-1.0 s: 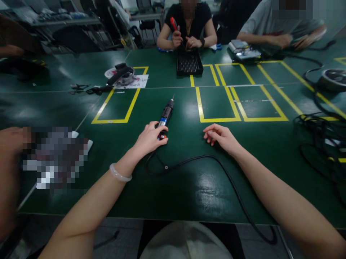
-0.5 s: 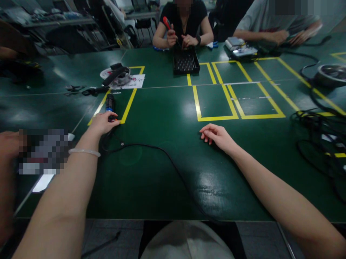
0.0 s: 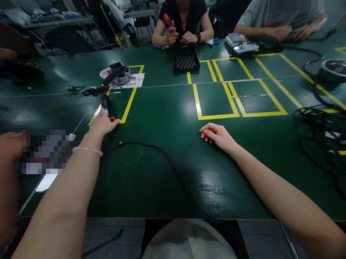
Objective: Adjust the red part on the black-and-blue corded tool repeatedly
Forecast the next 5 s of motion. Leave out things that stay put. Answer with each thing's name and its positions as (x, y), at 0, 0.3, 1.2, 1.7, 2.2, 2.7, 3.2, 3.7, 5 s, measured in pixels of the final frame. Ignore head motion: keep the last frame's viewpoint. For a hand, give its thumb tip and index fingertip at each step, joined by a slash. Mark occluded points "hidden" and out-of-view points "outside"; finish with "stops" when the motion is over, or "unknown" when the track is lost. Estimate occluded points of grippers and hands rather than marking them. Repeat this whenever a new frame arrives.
black-and-blue corded electric screwdriver: (106, 108) (117, 110) (162, 119) (187, 122) (187, 122) (186, 122) (186, 122) (186, 123) (176, 121)
right hand: (203, 132)/(201, 133) (203, 132)/(200, 133) (198, 136)/(193, 135) (192, 143)/(193, 143) (192, 138)/(195, 142) (191, 144)/(192, 141) (191, 147)/(192, 144) (191, 146)/(192, 145) (199, 135)/(197, 133)

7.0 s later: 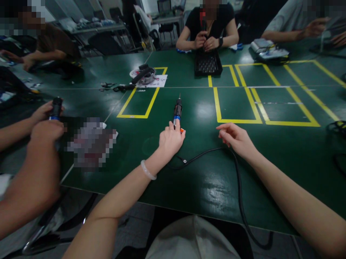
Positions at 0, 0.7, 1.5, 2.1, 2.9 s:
black-and-blue corded electric screwdriver: (177, 116) (205, 123) (205, 123) (205, 123) hidden
left hand: (185, 131)/(178, 120) (208, 148)/(203, 128) (205, 148)/(203, 129) (206, 148)/(203, 129) unknown
right hand: (220, 133)/(217, 130) (209, 148)/(205, 145) (211, 139)/(214, 143) (210, 146)/(209, 144) (207, 146)/(209, 145)

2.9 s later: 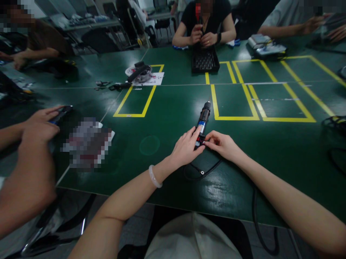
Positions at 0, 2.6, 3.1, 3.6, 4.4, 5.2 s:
black-and-blue corded electric screwdriver: hidden (132, 101) (162, 111) (204, 118) stops
right hand: (204, 143)/(206, 143) (216, 135)/(213, 136) (216, 133)/(212, 134) (209, 139)/(205, 134) (209, 132)/(211, 137) (207, 139)/(208, 139)

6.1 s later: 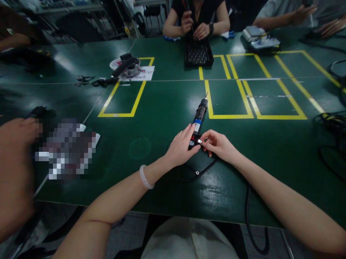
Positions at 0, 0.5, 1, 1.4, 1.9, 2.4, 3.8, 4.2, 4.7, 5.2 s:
black-and-blue corded electric screwdriver: (198, 119) (199, 119) (199, 119) (200, 119) (168, 112) (119, 98) (186, 117) (201, 120) stops
left hand: (199, 145)/(195, 125) (199, 146)/(195, 126) (202, 144)/(197, 125) (202, 144)/(204, 128) (169, 133)/(169, 118) (129, 111)/(120, 104) (192, 135)/(186, 120) (207, 148)/(201, 126) stops
right hand: (200, 144)/(202, 141) (199, 144)/(203, 141) (202, 142)/(203, 141) (207, 138)/(205, 137) (213, 132)/(212, 134) (212, 135)/(209, 135) (206, 140)/(199, 134) (204, 139)/(205, 139) (207, 135)/(212, 141) (207, 135)/(210, 140)

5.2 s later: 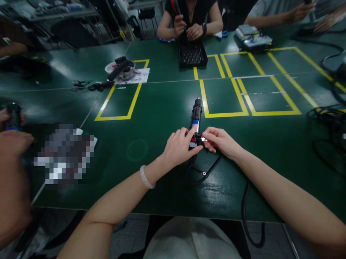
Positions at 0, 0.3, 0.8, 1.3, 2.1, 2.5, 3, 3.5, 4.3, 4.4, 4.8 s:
black-and-blue corded electric screwdriver: (196, 119) (196, 119) (196, 119) (196, 119) (195, 119) (196, 120) (170, 115) (147, 110) (113, 103) (119, 105) (161, 114)
left hand: (201, 146)/(196, 126) (201, 147)/(196, 126) (201, 146)/(196, 126) (201, 146)/(196, 126) (201, 146)/(197, 126) (204, 143)/(202, 133) (174, 136)/(175, 127) unknown
right hand: (201, 134)/(206, 139) (202, 139)/(201, 140) (202, 144)/(203, 139) (201, 145)/(204, 141) (208, 145)/(203, 138) (209, 145)/(205, 138) (213, 134)/(210, 130) (210, 134)/(208, 134) (208, 135)/(206, 136) (208, 135)/(206, 136) (209, 133)/(205, 132)

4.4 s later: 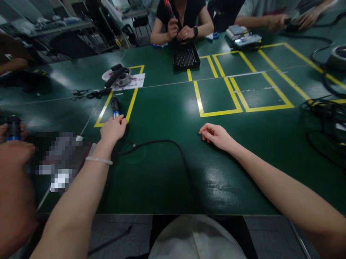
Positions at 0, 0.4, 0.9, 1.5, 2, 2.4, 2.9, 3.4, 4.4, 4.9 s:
black-and-blue corded electric screwdriver: (116, 111) (156, 117) (187, 118) (187, 118) (186, 118) (187, 118) (186, 119) (187, 118) (172, 117) (122, 110)
left hand: (126, 119)/(123, 116) (167, 131)/(164, 123) (196, 138)/(190, 123) (192, 146)/(188, 125) (192, 147)/(188, 126) (192, 147)/(188, 126) (192, 147)/(188, 126) (192, 146)/(185, 124) (177, 138)/(177, 131) (131, 122)/(129, 119)
right hand: (203, 134)/(201, 135) (203, 131)/(200, 131) (195, 142)/(192, 140) (194, 135)/(197, 137) (195, 138)/(196, 134) (193, 140)/(195, 137) (193, 141)/(194, 138) (192, 141)/(193, 136) (206, 130)/(204, 128) (203, 132)/(201, 131)

